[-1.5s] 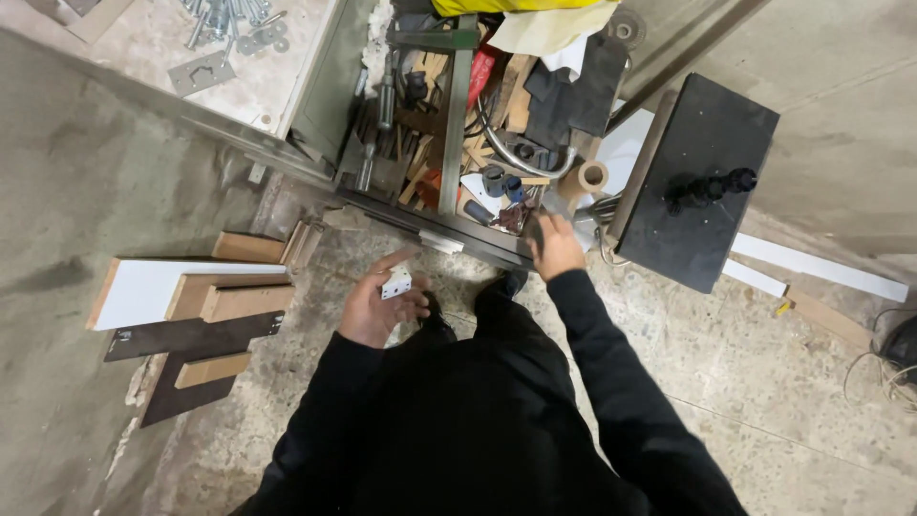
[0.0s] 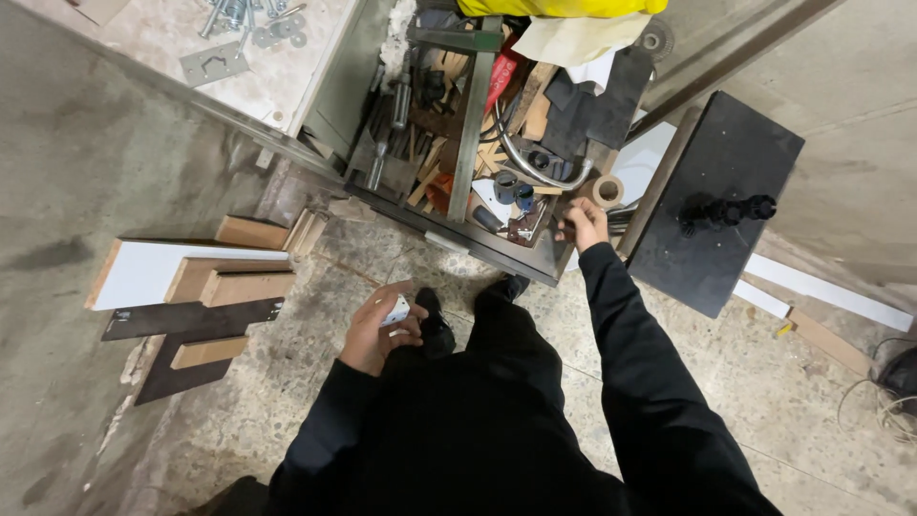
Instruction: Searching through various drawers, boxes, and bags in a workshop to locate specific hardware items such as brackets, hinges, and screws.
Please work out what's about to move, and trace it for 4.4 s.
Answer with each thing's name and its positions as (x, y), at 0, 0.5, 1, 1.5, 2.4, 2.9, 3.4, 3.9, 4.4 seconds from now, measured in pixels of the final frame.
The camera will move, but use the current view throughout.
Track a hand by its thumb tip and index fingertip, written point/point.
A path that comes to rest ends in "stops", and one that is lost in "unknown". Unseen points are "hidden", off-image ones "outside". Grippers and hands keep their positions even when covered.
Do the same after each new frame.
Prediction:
bunch of brown metal hinges: (530, 225) (536, 220) (541, 216) (559, 228) (533, 217) (547, 220) (558, 235) (566, 239) (539, 224)
right hand: (553, 212)/(562, 211) (524, 225)/(549, 208) (538, 220)/(555, 203) (566, 207)/(560, 214) (531, 231)/(545, 214) (537, 220)/(549, 216) (549, 219)/(557, 225) (575, 220)/(563, 225) (533, 226)/(540, 212)

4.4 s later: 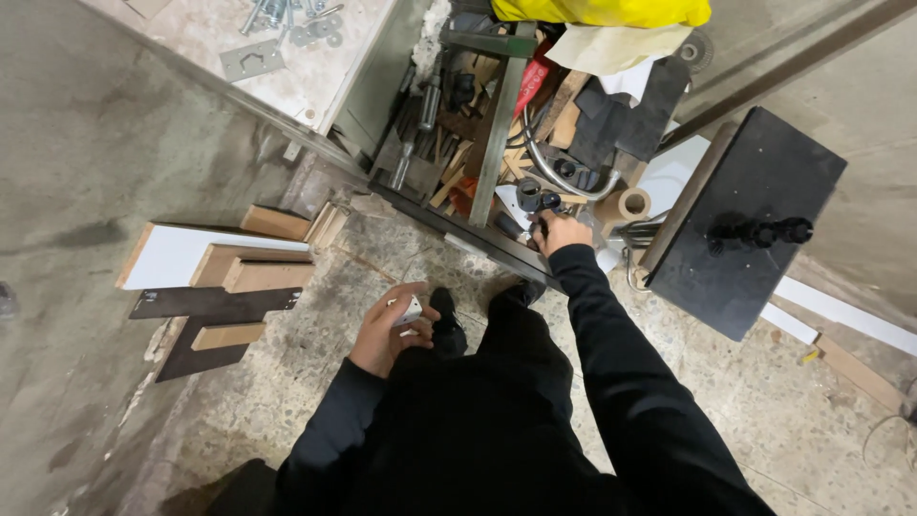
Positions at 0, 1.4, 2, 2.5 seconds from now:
bunch of brown metal hinges: (542, 228) (624, 296) (759, 359) outside
left hand: (401, 293)/(421, 284) (538, 274)/(560, 280) (759, 307)/(794, 323) outside
right hand: (535, 230)/(542, 217) (639, 291)/(619, 286) (830, 362)/(752, 328) outside

